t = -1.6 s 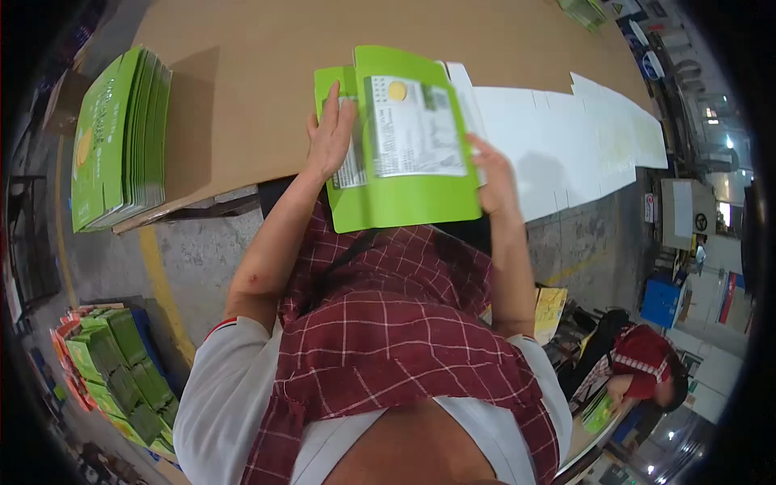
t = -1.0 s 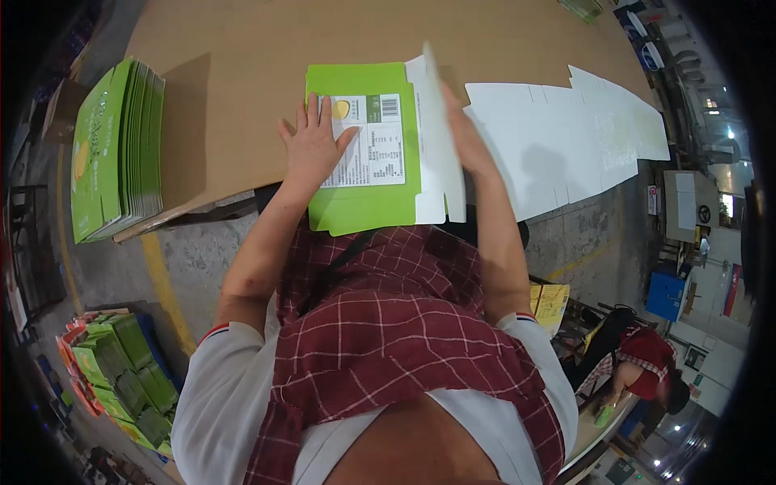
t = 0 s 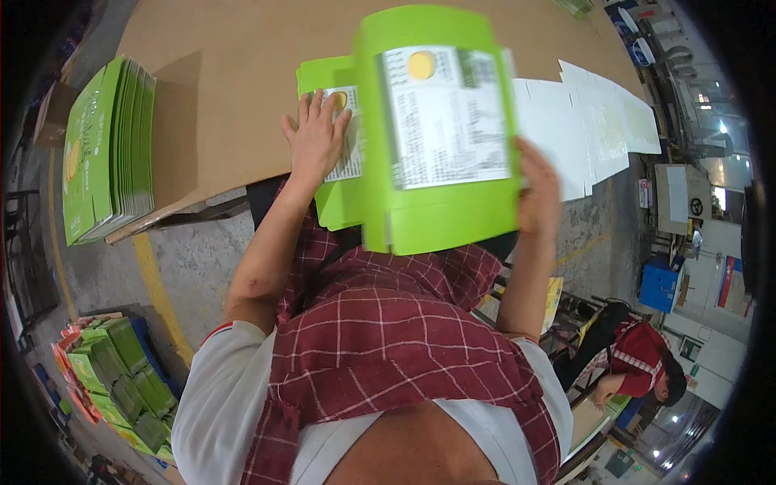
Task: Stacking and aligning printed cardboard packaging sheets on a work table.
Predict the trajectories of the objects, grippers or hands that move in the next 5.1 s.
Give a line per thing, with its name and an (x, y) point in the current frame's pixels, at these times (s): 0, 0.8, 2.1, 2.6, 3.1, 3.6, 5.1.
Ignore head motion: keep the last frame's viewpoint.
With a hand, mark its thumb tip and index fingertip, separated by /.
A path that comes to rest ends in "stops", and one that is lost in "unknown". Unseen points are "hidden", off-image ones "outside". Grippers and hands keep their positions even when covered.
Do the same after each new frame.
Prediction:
green printed carton sheet: (443, 131) (382, 143) (367, 143) hidden hidden hidden hidden
green printed carton sheet: (564, 131) (564, 131) (498, 127) (384, 144) (370, 144) (379, 143) hidden
green printed carton sheet: hidden hidden (559, 138) (559, 138) (559, 138) (554, 134) (378, 144)
left hand: (343, 115)/(326, 93) (359, 130)/(328, 95) (359, 122)/(330, 90) (360, 120)/(327, 85) (356, 119)/(321, 85) (363, 119)/(330, 85) (357, 128)/(334, 96)
right hand: (518, 158)/(512, 139) (470, 129)/(473, 115) (530, 185)/(545, 148) (475, 156)/(472, 146) (402, 139)/(421, 111) (490, 173)/(494, 144) (436, 187)/(452, 152)

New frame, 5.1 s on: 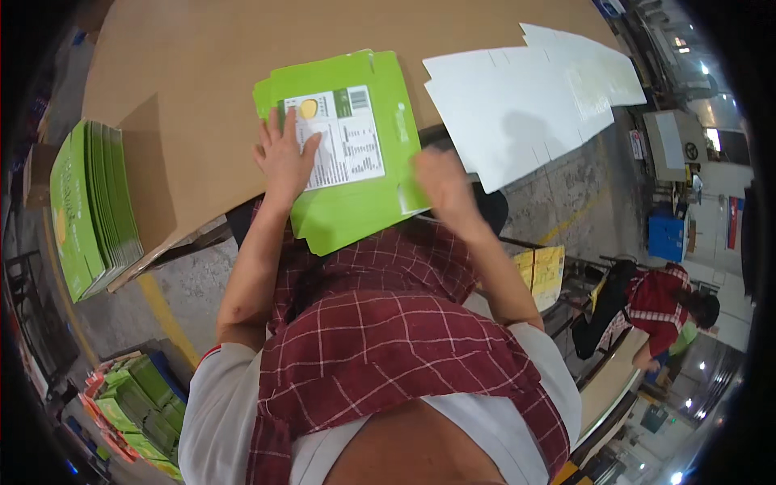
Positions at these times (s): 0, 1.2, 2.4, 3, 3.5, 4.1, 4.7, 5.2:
green printed carton sheet: (342, 148) (319, 158) hidden hidden hidden hidden hidden hidden
green printed carton sheet: (527, 107) (393, 124) (350, 146) (346, 145) hidden hidden hidden hidden
green printed carton sheet: hidden (537, 105) (537, 105) (476, 113) (365, 145) (351, 140) (352, 140) hidden
green printed carton sheet: hidden hidden hidden (537, 100) (537, 100) (537, 100) (479, 111) (364, 137)
left hand: (321, 135)/(293, 108) (306, 129)/(284, 114) (319, 131)/(308, 105) (326, 126)/(314, 104) (323, 120)/(296, 93) (322, 124)/(296, 100) (321, 123)/(308, 101) (333, 120)/(303, 91)
right hand: (411, 180)/(422, 141) (441, 145)/(430, 127) (420, 173)/(427, 148) (527, 156)/(525, 125) (453, 153)/(447, 138) (386, 181)/(404, 144) (512, 143)/(519, 103) (420, 146)/(412, 133)

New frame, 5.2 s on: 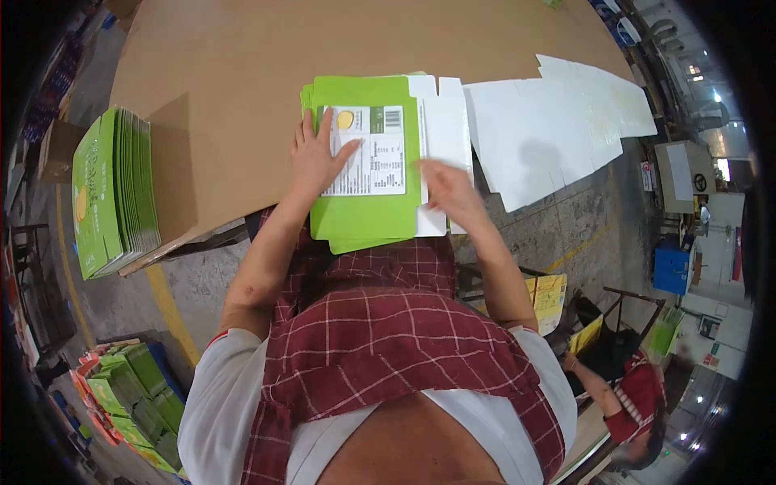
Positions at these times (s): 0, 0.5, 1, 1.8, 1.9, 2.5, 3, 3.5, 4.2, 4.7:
green printed carton sheet: (386, 158) (380, 155) (342, 179) (342, 179) (342, 179) hidden hidden hidden hidden hidden
green printed carton sheet: (555, 133) (555, 133) (553, 136) (440, 147) (414, 145) (381, 159) (376, 165) hidden hidden hidden
green printed carton sheet: hidden hidden hidden hidden (524, 159) (500, 180) (500, 180) (490, 182) (494, 191) (497, 186)
left hand: (357, 139)/(330, 107) (360, 145)/(327, 113) (359, 142)/(326, 112) (357, 136)/(343, 117) (340, 126)/(333, 110) (360, 135)/(330, 106) (363, 144)/(342, 113) unknown
right hand: (436, 170)/(429, 157) (400, 146)/(414, 118) (497, 176)/(501, 151) (520, 191)/(511, 174) (493, 180)/(485, 165) (442, 180)/(436, 172) (407, 115)/(408, 95) (468, 258)/(460, 257) (494, 256)/(514, 251) (502, 260)/(501, 229)

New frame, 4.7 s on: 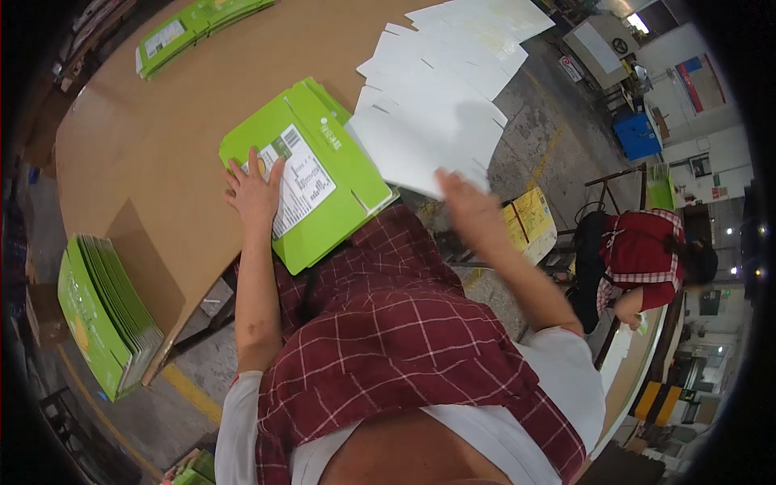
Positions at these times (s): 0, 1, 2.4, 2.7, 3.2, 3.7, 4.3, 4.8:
green printed carton sheet: (418, 139) (316, 169) (307, 179) (307, 179) hidden hidden hidden hidden
green printed carton sheet: hidden (426, 85) (452, 69) (348, 121) (315, 168) (308, 181) stops
right hand: (458, 200)/(441, 173) (355, 169)/(347, 166) (498, 100)/(481, 77) (395, 113)/(382, 102) (357, 123)/(352, 117) (313, 145)/(310, 117) (338, 107)/(340, 82) (318, 135)/(316, 114)

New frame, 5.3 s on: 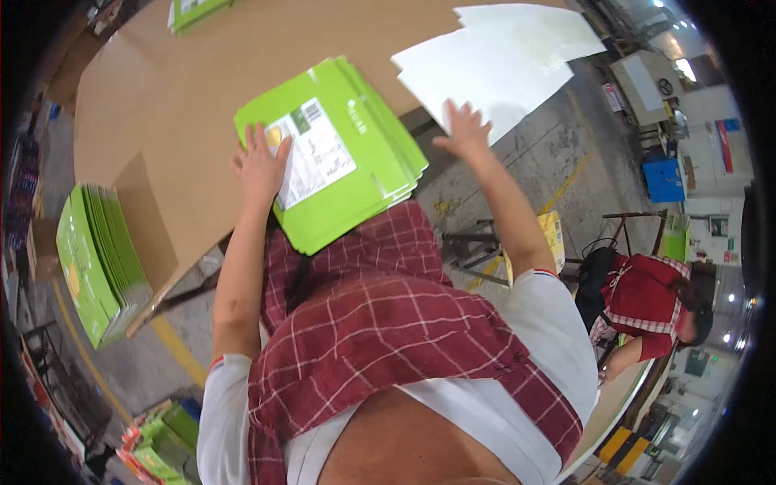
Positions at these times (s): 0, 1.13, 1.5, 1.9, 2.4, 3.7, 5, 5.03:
green printed carton sheet: (487, 73) (437, 32) (323, 96) (311, 150) (327, 146) (324, 151) hidden hidden
green printed carton sheet: hidden hidden hidden (479, 62) (479, 62) (488, 70) (324, 146) (323, 145)
left hand: (288, 141)/(254, 124) (286, 140)/(262, 125) (285, 140)/(263, 127) (282, 125)/(247, 112) (300, 148)/(266, 127) (298, 149)/(262, 126) (287, 143)/(264, 123) (288, 143)/(268, 123)
right hand: (440, 133)/(451, 99) (541, 48)/(534, 23) (396, 78)/(371, 61) (383, 147)/(375, 129) (398, 86)/(385, 84) (433, 138)/(415, 122) (395, 125)/(387, 116) (406, 108)/(402, 98)

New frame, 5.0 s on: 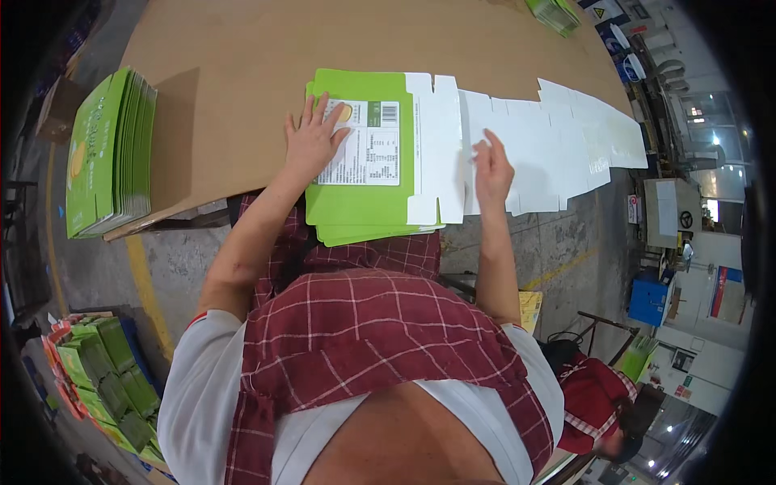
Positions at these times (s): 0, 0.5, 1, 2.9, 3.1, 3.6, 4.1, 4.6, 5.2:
green printed carton sheet: (524, 155) (524, 155) (508, 162) (378, 158) (374, 156) (366, 153) (366, 153) hidden hidden
green printed carton sheet: hidden hidden hidden (546, 148) (546, 148) (552, 157) (434, 143) (385, 156) (382, 158)
left hand: (346, 131)/(337, 103) (345, 130)/(342, 106) (338, 127)/(336, 105) (356, 143)/(336, 110) (353, 138)/(333, 106) (349, 137)/(330, 106) (352, 126)/(335, 99) (348, 131)/(328, 103) (345, 132)/(325, 104)
right hand: (465, 155)/(464, 143) (385, 179)/(409, 149) (475, 202)/(466, 201) (397, 124)/(418, 99) (395, 186)/(413, 157) (491, 180)/(499, 159) (470, 166)/(467, 142) (483, 137)/(484, 127) (422, 205)/(433, 175)

